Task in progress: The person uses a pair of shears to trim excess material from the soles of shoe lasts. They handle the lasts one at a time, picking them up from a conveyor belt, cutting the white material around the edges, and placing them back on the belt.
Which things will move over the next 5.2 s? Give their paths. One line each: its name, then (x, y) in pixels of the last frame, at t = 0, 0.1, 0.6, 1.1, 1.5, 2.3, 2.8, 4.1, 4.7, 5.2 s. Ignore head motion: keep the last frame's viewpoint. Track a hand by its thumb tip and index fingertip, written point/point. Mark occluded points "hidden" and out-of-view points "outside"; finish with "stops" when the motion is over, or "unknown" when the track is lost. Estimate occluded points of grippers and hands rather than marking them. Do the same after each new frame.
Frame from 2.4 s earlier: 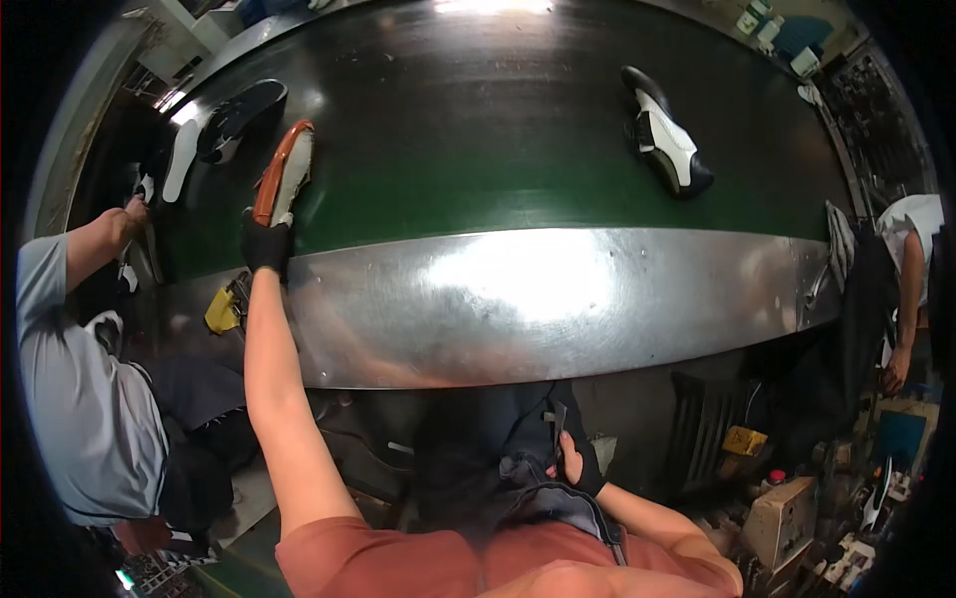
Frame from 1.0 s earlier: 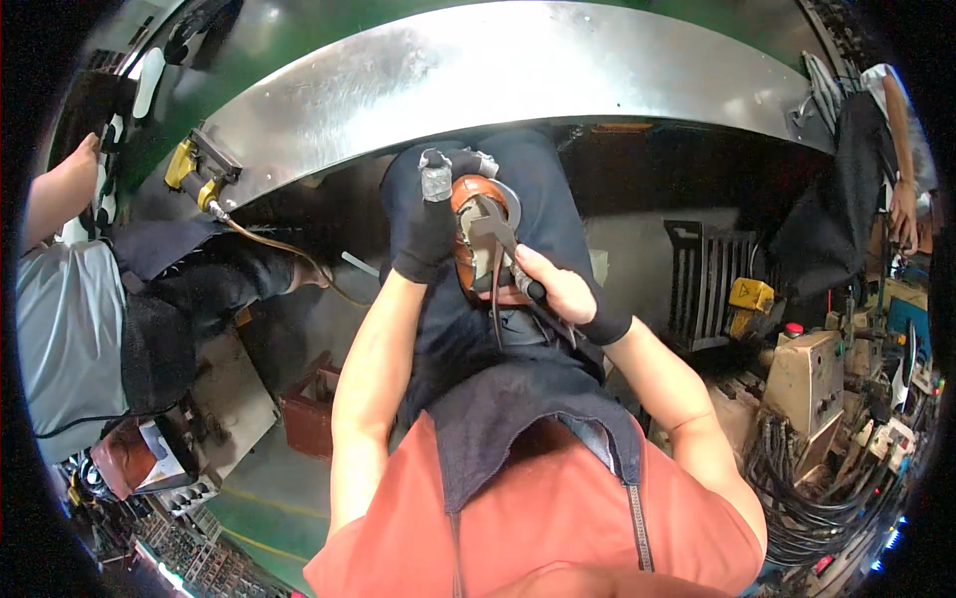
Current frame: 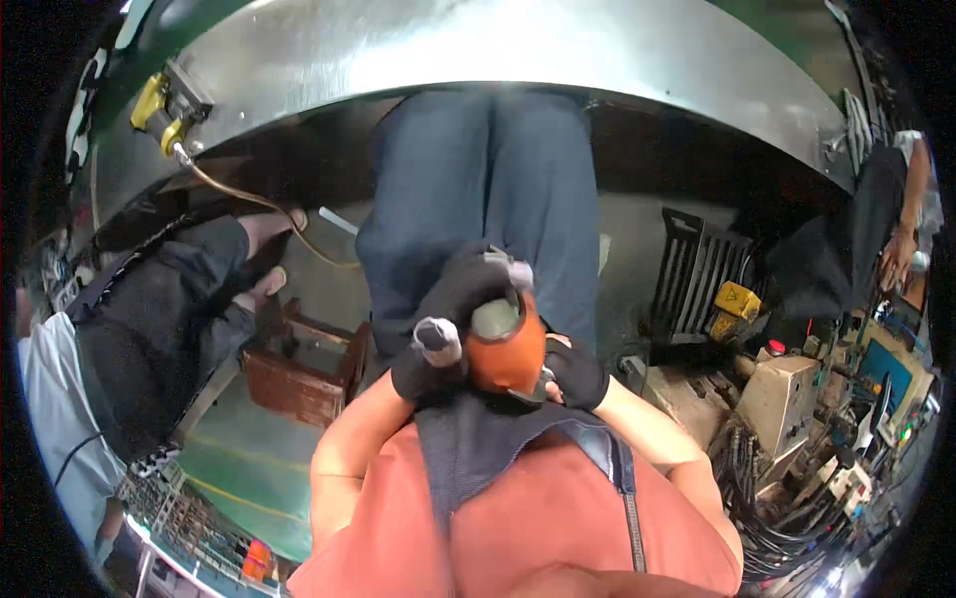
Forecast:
brown leather shoe on a last: (505, 332) (502, 334) (511, 321) (508, 256) (506, 218) (513, 218) (512, 207) (511, 211) (516, 221) (519, 222)
metal lasting pliers: (541, 383) (541, 388) (547, 364) (554, 331) (551, 205) (559, 208) (551, 211) (570, 224) (551, 215) (569, 221)
left hand: (477, 307)/(518, 273) (476, 321)/(521, 301) (515, 294)/(533, 287) (441, 206)/(486, 189) (501, 210)/(478, 171) (503, 207)/(484, 176) (513, 241)/(484, 193) (514, 273)/(480, 232) (504, 244)/(479, 205) (512, 242)/(483, 203)
right hand: (528, 387)/(524, 360) (534, 393)/(532, 363) (543, 372)/(516, 346) (552, 355)/(546, 340) (569, 194)/(544, 243) (570, 194)/(536, 213) (555, 226)/(580, 226) (585, 248)/(595, 258) (568, 229)/(601, 230) (588, 236)/(609, 240)

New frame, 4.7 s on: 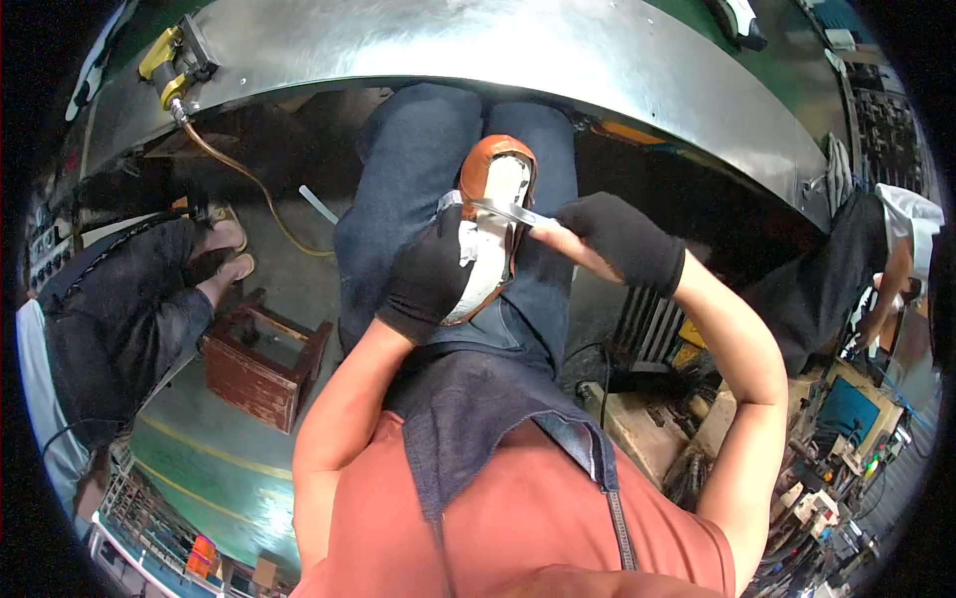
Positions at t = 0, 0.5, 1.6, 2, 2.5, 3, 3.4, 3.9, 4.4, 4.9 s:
brown leather shoe on a last: (490, 224) (493, 224) (497, 211) (490, 215) (492, 209) (487, 206) (487, 211) (486, 210) (493, 208) (486, 200)
metal lasting pliers: (526, 218) (543, 228) (552, 227) (572, 225) (577, 249) (526, 239) (519, 242) (522, 234) (611, 155) (564, 149)
left hand: (475, 245)/(455, 204) (484, 243)/(460, 202) (503, 229)/(481, 178) (486, 274)/(444, 227) (480, 289)/(449, 236) (472, 285)/(447, 231) (478, 293)/(439, 236) (478, 289)/(441, 233) (474, 285)/(446, 222) (473, 281)/(448, 227)
right hand: (542, 233)/(574, 239) (561, 243)/(581, 252) (574, 248)/(589, 246) (586, 244)/(580, 266) (580, 279)/(582, 299) (538, 277)/(554, 278) (528, 273)/(535, 274) (533, 270)/(536, 275) (554, 213)/(595, 165) (507, 207)/(538, 165)

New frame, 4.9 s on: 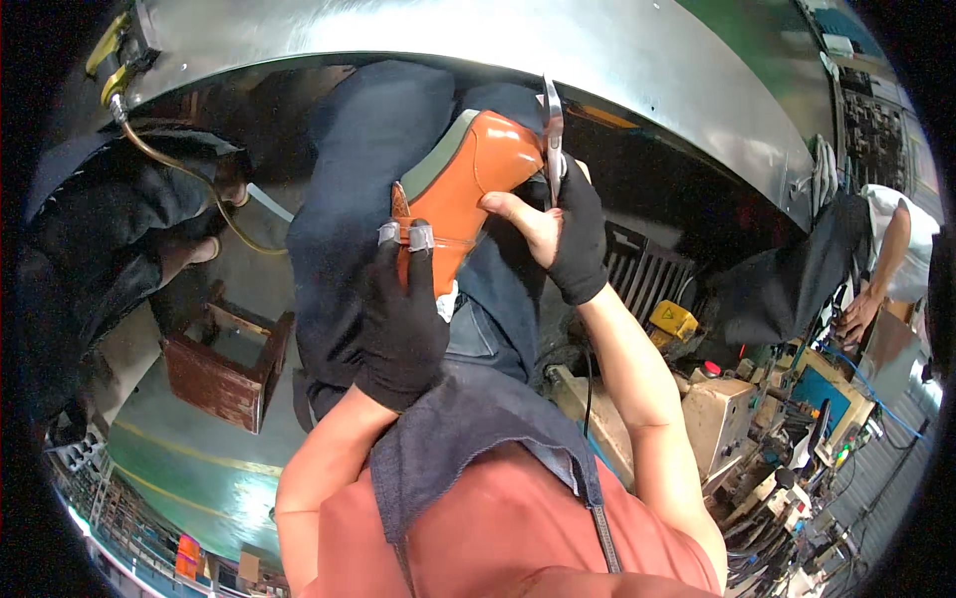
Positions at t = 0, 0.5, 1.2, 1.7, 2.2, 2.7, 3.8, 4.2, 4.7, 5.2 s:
brown leather shoe on a last: (460, 197) (454, 204) (456, 215) (451, 225) (446, 227) (443, 223) (461, 206) stops
metal lasting pliers: (554, 142) (540, 145) (530, 156) (517, 291) (501, 279) (498, 277) (498, 282) (485, 274) (501, 263) (490, 291)
left hand: (444, 287)/(416, 228) (443, 290)/(409, 229) (448, 290)/(408, 235) (426, 278)/(406, 245) (391, 260)/(383, 245) (398, 258)/(394, 246) (450, 261)/(442, 241) (452, 306)/(454, 275) (466, 292)/(436, 241) (466, 295)/(427, 238)
right hand: (486, 208)/(522, 157) (476, 218)/(517, 154) (473, 214)/(526, 170) (537, 311)/(524, 316) (511, 289)/(509, 288) (511, 289)/(522, 301) (515, 302)/(534, 298) (507, 300)/(516, 288) (519, 295)/(529, 291) (499, 328)/(502, 321)

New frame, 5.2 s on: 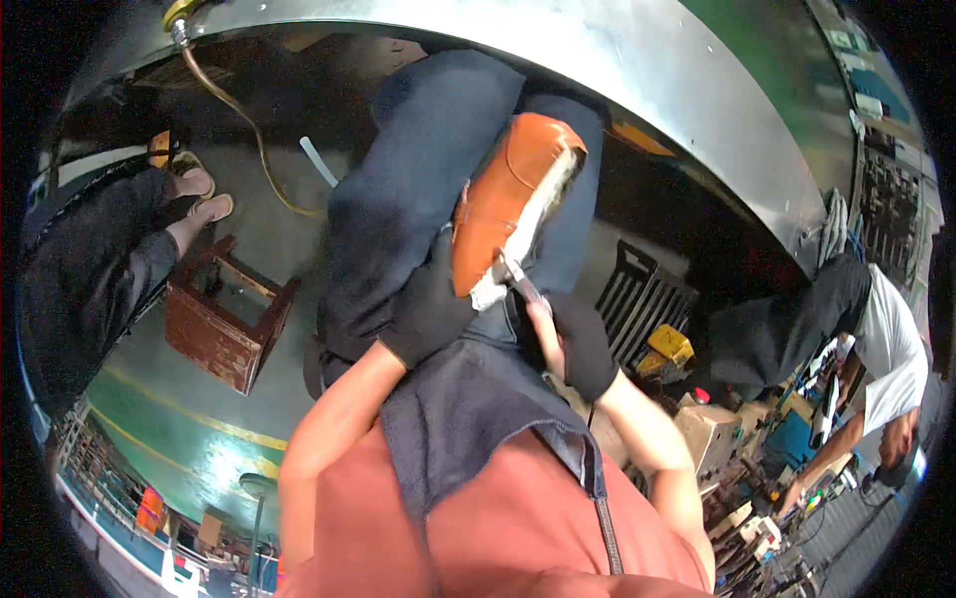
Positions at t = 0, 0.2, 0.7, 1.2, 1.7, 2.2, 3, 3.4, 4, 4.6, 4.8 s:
brown leather shoe on a last: (512, 202) (512, 203) (441, 197) (505, 213) (498, 204) (476, 184) (508, 188) (503, 174) (508, 190) (519, 193) (501, 192)
metal lasting pliers: (523, 283) (501, 295) (607, 305) (513, 282) (489, 279) (512, 248) (552, 233) (538, 210) (497, 278) (521, 286) (513, 261)
left hand: (499, 283)/(470, 223) (488, 282)/(477, 230) (461, 223)/(448, 177) (477, 282)/(447, 217) (467, 282)/(451, 224) (456, 224)/(465, 204) (475, 191)/(482, 167) (492, 190)/(491, 163) (493, 259)/(500, 182) (525, 232)/(515, 182) (509, 250)/(494, 186)
right hand: (528, 318)/(529, 314) (506, 335)/(521, 321) (601, 328)/(589, 349) (522, 305)/(547, 313) (498, 290)/(520, 285) (524, 266)/(551, 246) (557, 264)/(569, 270) (549, 239)/(569, 235) (520, 301)/(550, 272) (547, 302)/(569, 274) (538, 295)/(572, 271)

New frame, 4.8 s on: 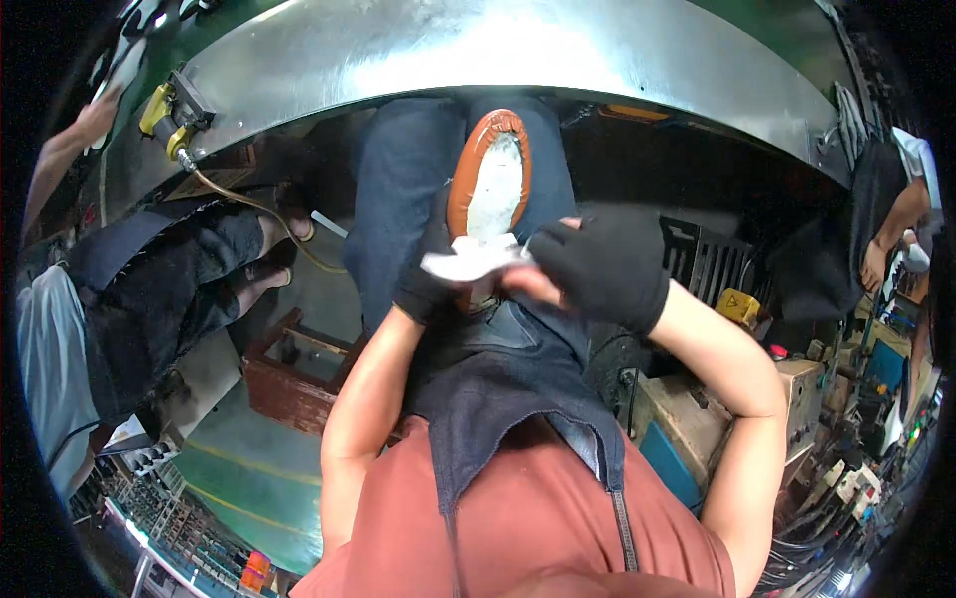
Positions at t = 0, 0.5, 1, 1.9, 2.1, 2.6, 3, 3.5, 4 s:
brown leather shoe on a last: (488, 206) (450, 213) (449, 230) (444, 226) (436, 220) (446, 221) (454, 223) (461, 223) (460, 228)
metal lasting pliers: (490, 260) (580, 213) (522, 205) (528, 227) (516, 226) (528, 276) (522, 259) (534, 249) (542, 240)
left hand: (509, 255)/(484, 203) (447, 224)/(475, 195) (492, 272)/(480, 217) (438, 211)/(474, 191) (426, 230)/(479, 201) (434, 210)/(463, 196) (426, 216)/(452, 201) (444, 213)/(468, 192) (439, 216)/(468, 195)
right hand: (516, 284)/(554, 255) (554, 253)/(554, 259) (491, 279)/(528, 251) (489, 306)/(529, 244) (486, 302)/(523, 254) (564, 311)/(573, 321) (570, 295)/(583, 278) (584, 272)/(582, 251) (586, 271)/(578, 247)

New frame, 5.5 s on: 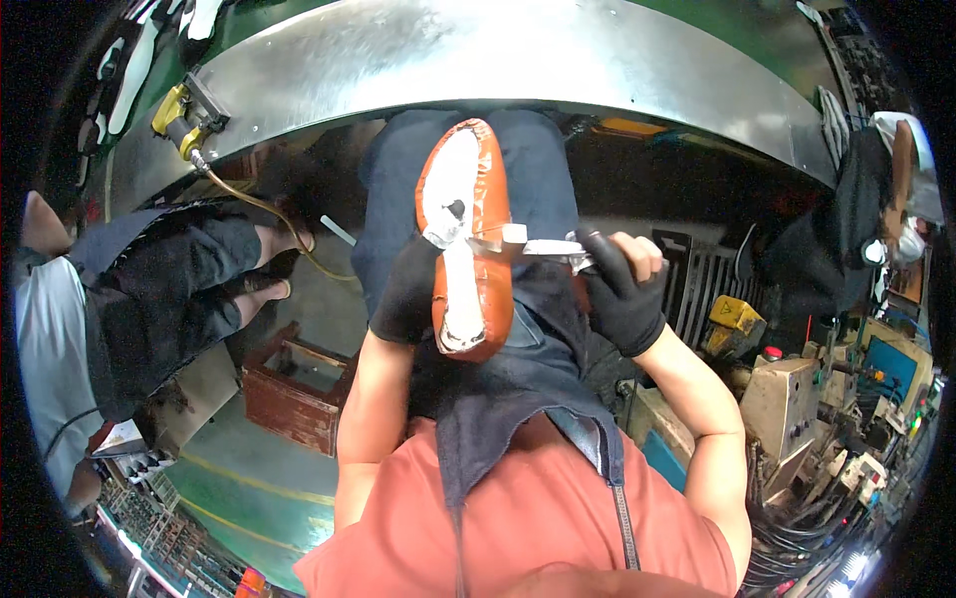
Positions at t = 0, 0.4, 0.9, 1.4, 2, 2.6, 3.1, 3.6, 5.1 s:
brown leather shoe on a last: (466, 239) (466, 241) (464, 240) (460, 245) (460, 244) (449, 249) (428, 237) (397, 245) outside
metal lasting pliers: (544, 247) (539, 245) (531, 253) (547, 248) (538, 257) (668, 200) (553, 201) (563, 195) (525, 201)
left hand: (444, 223)/(471, 212) (448, 228)/(472, 214) (447, 228)/(470, 216) (447, 232)/(466, 218) (448, 228)/(469, 218) (429, 236)/(457, 226) (408, 258)/(429, 225) (387, 273)/(402, 225) outside
right hand: (581, 274)/(579, 243) (581, 271)/(575, 239) (568, 284)/(571, 252) (580, 278)/(582, 258) (569, 288)/(574, 272) (649, 242)/(626, 238) (485, 326)/(549, 223) (501, 290)/(547, 238) (526, 216)/(521, 240)

